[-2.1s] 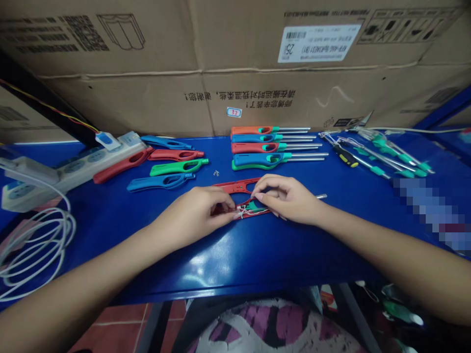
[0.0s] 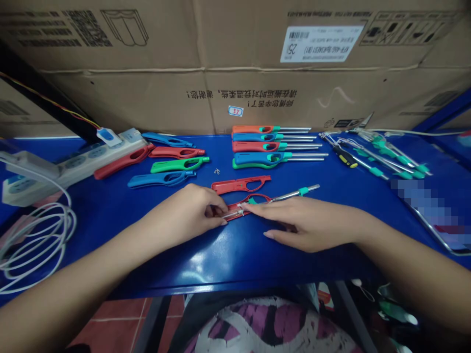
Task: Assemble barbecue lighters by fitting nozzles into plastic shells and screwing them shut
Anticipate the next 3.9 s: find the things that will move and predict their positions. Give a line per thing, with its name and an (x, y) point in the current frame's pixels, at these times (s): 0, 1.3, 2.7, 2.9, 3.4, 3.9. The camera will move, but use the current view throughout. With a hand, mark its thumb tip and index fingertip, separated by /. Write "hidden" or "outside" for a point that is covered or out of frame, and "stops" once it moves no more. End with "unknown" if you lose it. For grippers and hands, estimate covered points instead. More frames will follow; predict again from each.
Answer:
red lighter shell with green-collared metal nozzle: (247, 208) (251, 205) (251, 206) (251, 205) (252, 204) (255, 204)
left hand: (223, 220)/(230, 217) (237, 213)/(252, 209) (238, 213)/(254, 211) (237, 214)/(255, 211) (237, 214)/(257, 210) (242, 209)/(254, 198)
right hand: (269, 231)/(243, 210) (266, 208)/(266, 205) (266, 213)/(258, 211) (266, 207)/(260, 204) (271, 202)/(266, 203) (269, 190)/(263, 191)

